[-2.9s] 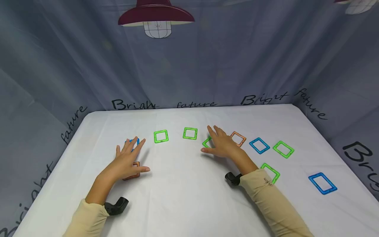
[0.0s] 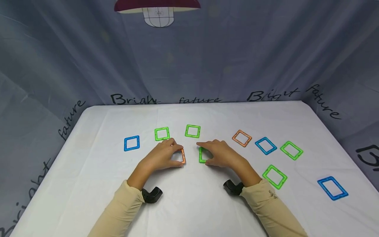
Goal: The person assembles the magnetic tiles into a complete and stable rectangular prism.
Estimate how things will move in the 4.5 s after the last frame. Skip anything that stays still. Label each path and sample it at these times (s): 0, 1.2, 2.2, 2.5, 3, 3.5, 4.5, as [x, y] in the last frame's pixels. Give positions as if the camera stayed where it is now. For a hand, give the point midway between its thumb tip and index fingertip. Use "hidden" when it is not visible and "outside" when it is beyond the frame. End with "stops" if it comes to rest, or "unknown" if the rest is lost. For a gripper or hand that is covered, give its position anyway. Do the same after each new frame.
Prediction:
orange square magnetic tile: [178, 156] [183, 160] stops
green square magnetic tile: [207, 155] [200, 160] stops
left hand: [187, 158] [193, 161] [194, 163] [193, 163] [193, 163] [189, 160] [150, 140]
right hand: [206, 155] [199, 160] [198, 161] [198, 161] [199, 162] stops

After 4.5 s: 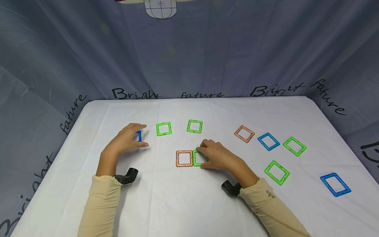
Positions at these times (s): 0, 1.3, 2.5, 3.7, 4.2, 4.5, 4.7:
blue square magnetic tile: [135, 138] [136, 139] [140, 142] [163, 147] [169, 150] [172, 152] [173, 152]
left hand: [151, 135] [145, 138] [149, 140] [174, 149] [179, 153] [182, 155] [183, 156]

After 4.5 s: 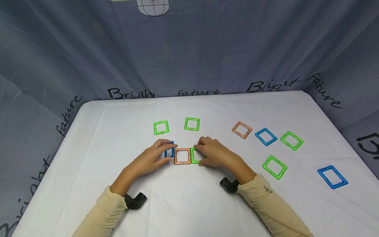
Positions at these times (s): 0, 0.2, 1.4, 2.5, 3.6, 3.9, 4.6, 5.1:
right hand: [201, 157] [201, 157] [201, 156] [201, 156] [201, 157] [198, 154] [174, 129] [163, 125]

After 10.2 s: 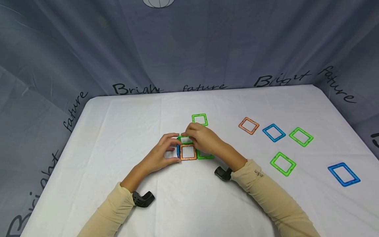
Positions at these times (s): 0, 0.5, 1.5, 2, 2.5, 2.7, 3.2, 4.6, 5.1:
green square magnetic tile: [200, 120] [200, 120] [200, 120] [200, 120] [200, 120] [200, 121] [202, 123] [204, 126] [208, 130]
right hand: [191, 137] [191, 137] [197, 123] [201, 116] [203, 119] [204, 120] [205, 123] [210, 120] [215, 124]

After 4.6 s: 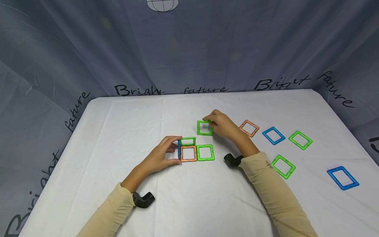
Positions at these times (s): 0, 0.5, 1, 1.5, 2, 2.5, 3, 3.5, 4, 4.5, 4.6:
green square magnetic tile: [205, 128] [209, 132] [213, 143] [201, 156] [192, 158] [189, 160] stops
right hand: [211, 122] [216, 126] [218, 138] [206, 150] [198, 154] [195, 156] stops

